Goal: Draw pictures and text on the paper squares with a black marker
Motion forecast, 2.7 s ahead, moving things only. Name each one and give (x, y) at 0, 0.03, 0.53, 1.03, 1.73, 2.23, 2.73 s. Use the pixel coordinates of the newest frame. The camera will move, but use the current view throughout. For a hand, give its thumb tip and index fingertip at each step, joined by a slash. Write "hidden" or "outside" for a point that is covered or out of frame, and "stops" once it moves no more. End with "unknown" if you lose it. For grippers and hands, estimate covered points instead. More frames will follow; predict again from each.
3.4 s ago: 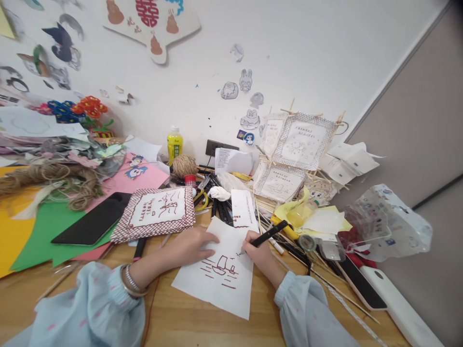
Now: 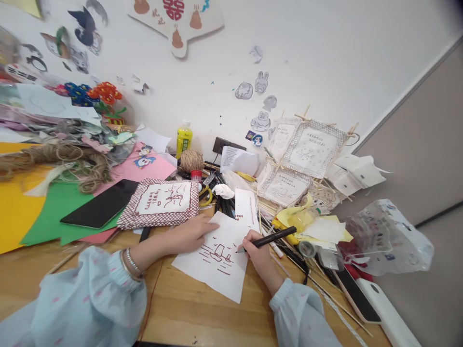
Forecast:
black marker: (269, 239) (268, 239) (261, 243) (261, 241) (287, 246) (287, 251) (286, 256)
white paper square with sailboat drawing: (216, 256) (216, 256) (216, 256) (215, 256) (219, 244) (233, 239) (243, 267)
left hand: (202, 236)/(220, 230) (204, 236)/(220, 230) (208, 243)/(219, 228) (208, 242)/(219, 228) (211, 220)/(221, 217) (214, 229)/(220, 207) (213, 261)/(224, 260)
right hand: (243, 243)/(244, 250) (242, 243)/(244, 250) (239, 245)/(244, 252) (240, 246)/(245, 251) (269, 221)/(266, 221) unknown

